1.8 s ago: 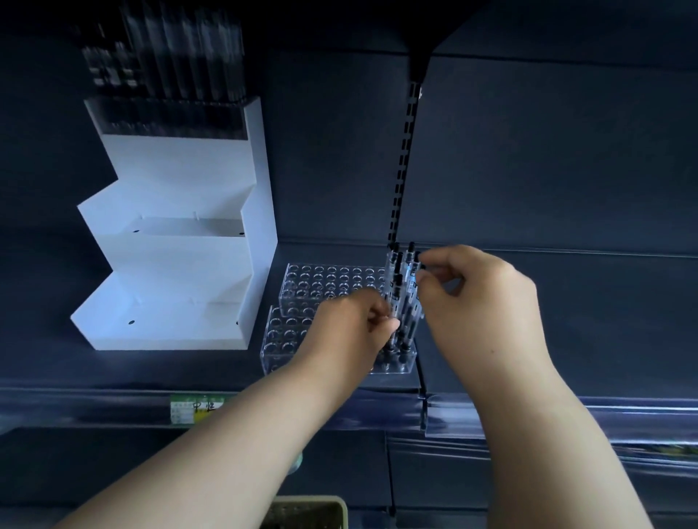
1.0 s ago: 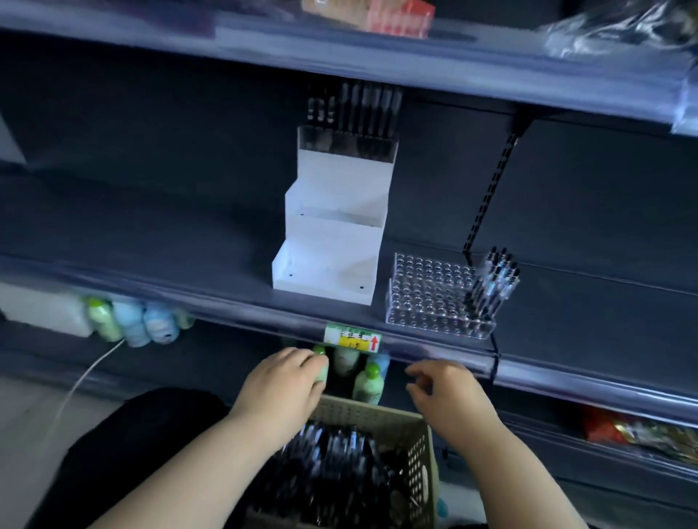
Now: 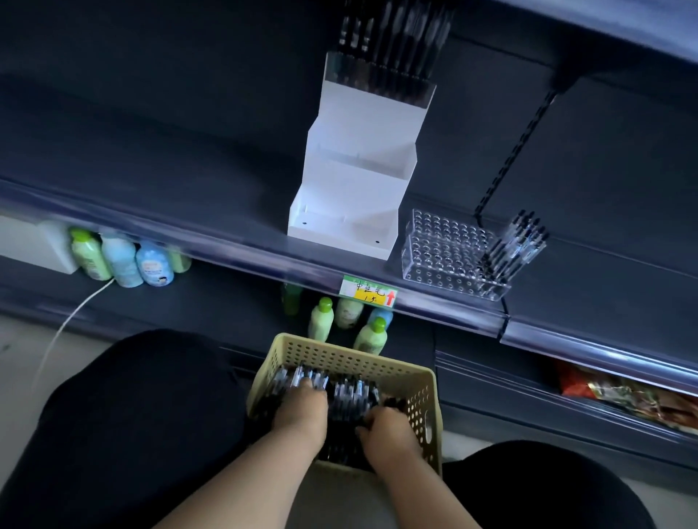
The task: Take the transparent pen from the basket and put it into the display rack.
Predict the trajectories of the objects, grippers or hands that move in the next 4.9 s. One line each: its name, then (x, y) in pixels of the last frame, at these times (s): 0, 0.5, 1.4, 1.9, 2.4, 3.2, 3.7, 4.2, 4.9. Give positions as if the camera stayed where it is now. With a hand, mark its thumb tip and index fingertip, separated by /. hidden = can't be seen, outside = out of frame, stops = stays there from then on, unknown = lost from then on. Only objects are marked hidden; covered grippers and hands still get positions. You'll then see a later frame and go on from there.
transparent pen with black grip: hidden hidden (373, 333) (405, 241) hidden hidden hidden (450, 205) (491, 241)
transparent pen with black grip: hidden hidden (416, 346) (503, 239) hidden hidden hidden (507, 227) hidden
left hand: (312, 401)/(315, 392) (306, 398)/(305, 398) (373, 348)/(375, 341) (410, 268)/(422, 253) unknown
right hand: (358, 423)/(363, 418) (357, 408)/(363, 412) (404, 370)/(403, 363) (505, 235)/(509, 245) unknown

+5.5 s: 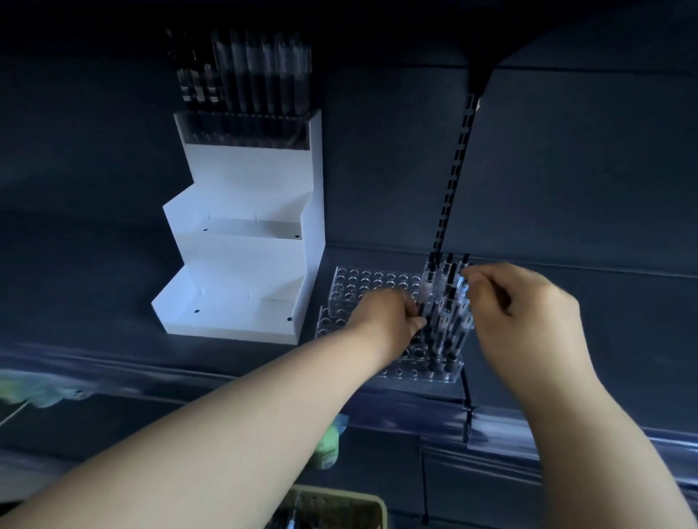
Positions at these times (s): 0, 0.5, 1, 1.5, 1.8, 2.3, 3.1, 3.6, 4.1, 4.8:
transparent pen with black grip: hidden hidden hidden hidden hidden outside (368, 377) (451, 240) (427, 277) (418, 298)
transparent pen with black grip: hidden hidden hidden hidden hidden hidden (200, 354) (243, 278) (249, 277) (250, 279)
left hand: (423, 316)/(416, 314) (300, 350)/(307, 323) outside outside outside outside (223, 382)/(218, 367) (270, 301)/(267, 285) stops
right hand: (475, 273)/(459, 271) (351, 318)/(347, 316) outside outside outside outside (346, 379)/(367, 364) (445, 250)/(486, 172) (436, 246)/(437, 222) (427, 272)/(429, 247)

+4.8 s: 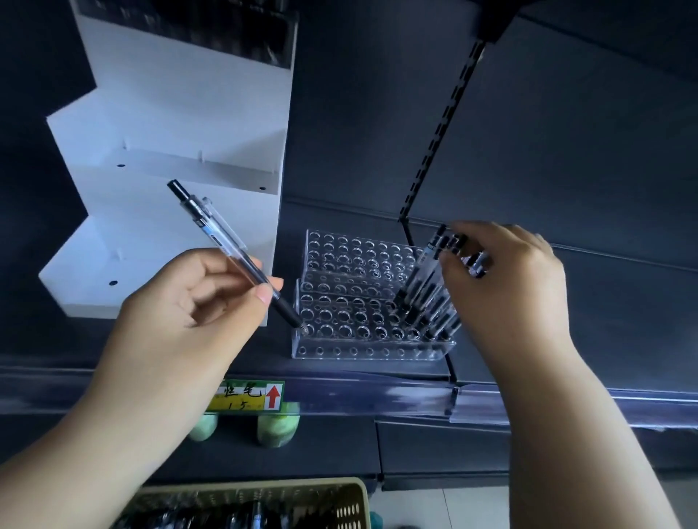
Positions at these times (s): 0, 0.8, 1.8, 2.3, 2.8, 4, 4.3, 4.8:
transparent pen with black grip: (237, 255) (248, 263) (451, 280) (434, 285) (426, 298) hidden hidden hidden
left hand: (268, 293)/(264, 269) (285, 298)/(278, 278) (440, 307)/(447, 306) (426, 315)/(424, 313) (421, 321)/(421, 315) outside outside outside
right hand: (445, 250)/(445, 220) (452, 255)/(451, 246) (501, 250)/(482, 244) (504, 251)/(484, 245) (500, 252)/(481, 246) outside outside outside

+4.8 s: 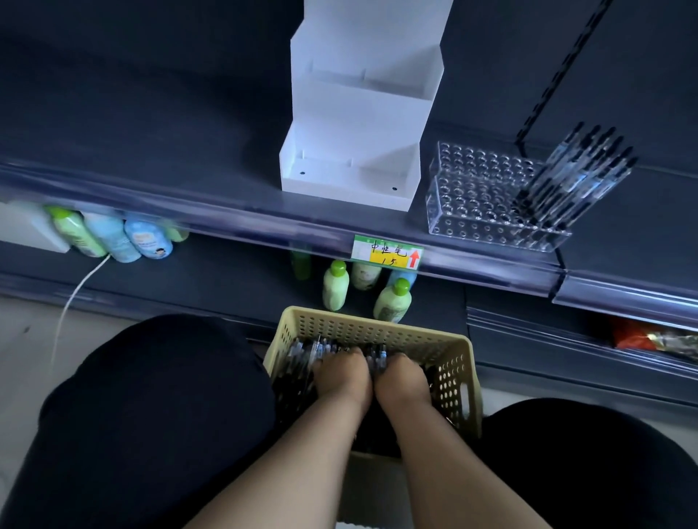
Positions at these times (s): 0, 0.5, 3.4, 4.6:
transparent pen with black grip: hidden (369, 342) (427, 165) (538, 157)
transparent pen with black grip: hidden (387, 341) (539, 155) hidden
left hand: (350, 360)/(351, 358) (367, 348)/(364, 344) (438, 159)/(422, 140) (537, 167)/(536, 159)
right hand: (374, 361)/(386, 367) (377, 355)/(387, 347) (592, 125)/(563, 106) (616, 138)/(583, 107)

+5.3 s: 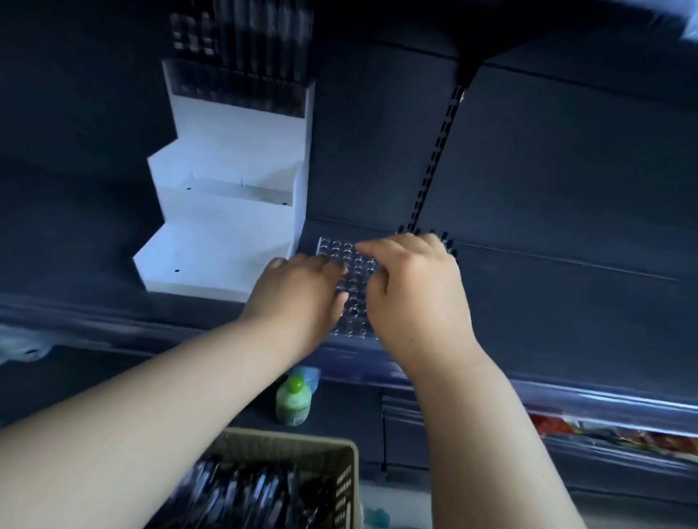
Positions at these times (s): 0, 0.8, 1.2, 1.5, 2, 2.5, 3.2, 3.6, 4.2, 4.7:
transparent pen with black grip: hidden hidden hidden hidden (222, 488) (189, 436) (293, 225) (288, 241) (286, 239) (283, 236)
transparent pen with black grip: hidden hidden hidden hidden (242, 480) (264, 445) (402, 236) (402, 247) (393, 254) (392, 261)
left hand: (347, 283)/(345, 260) outside/(170, 509) outside/(196, 513) (182, 509)/(199, 499) (199, 514)/(193, 512) (196, 463)/(188, 451) (304, 246)/(293, 237) (300, 255)/(298, 249) (299, 253)/(294, 244) (296, 249)/(292, 248)
right hand: (387, 274)/(361, 244) outside outside (253, 522)/(257, 514) (225, 522)/outside (240, 465)/(248, 462) (415, 203)/(415, 228) (405, 226)/(409, 222) (396, 232)/(399, 229) (395, 240)/(403, 219)

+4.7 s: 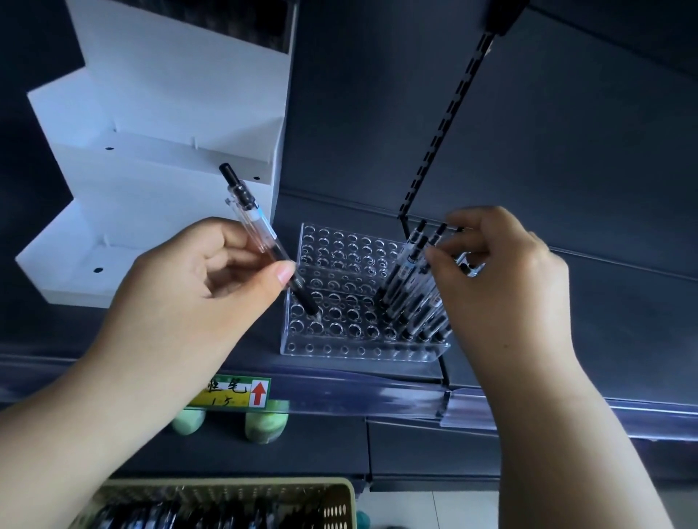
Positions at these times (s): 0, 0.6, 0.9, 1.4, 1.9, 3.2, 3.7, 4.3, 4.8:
transparent pen with black grip: (269, 240) (273, 241) (344, 252) (420, 269) (411, 287) (409, 294) hidden hidden hidden
transparent pen with black grip: (420, 273) (411, 284) hidden hidden hidden hidden hidden hidden hidden
left hand: (294, 267)/(280, 254) (305, 268)/(286, 253) (360, 286)/(356, 264) (415, 296)/(421, 278) (408, 311)/(405, 300) (404, 312)/(395, 299) (269, 424)/(281, 388) outside outside
right hand: (425, 244)/(437, 215) (433, 256)/(421, 247) (450, 252)/(434, 238) (474, 245)/(455, 229) (480, 239)/(460, 229) (472, 246)/(454, 233) (354, 374)/(342, 362) outside outside

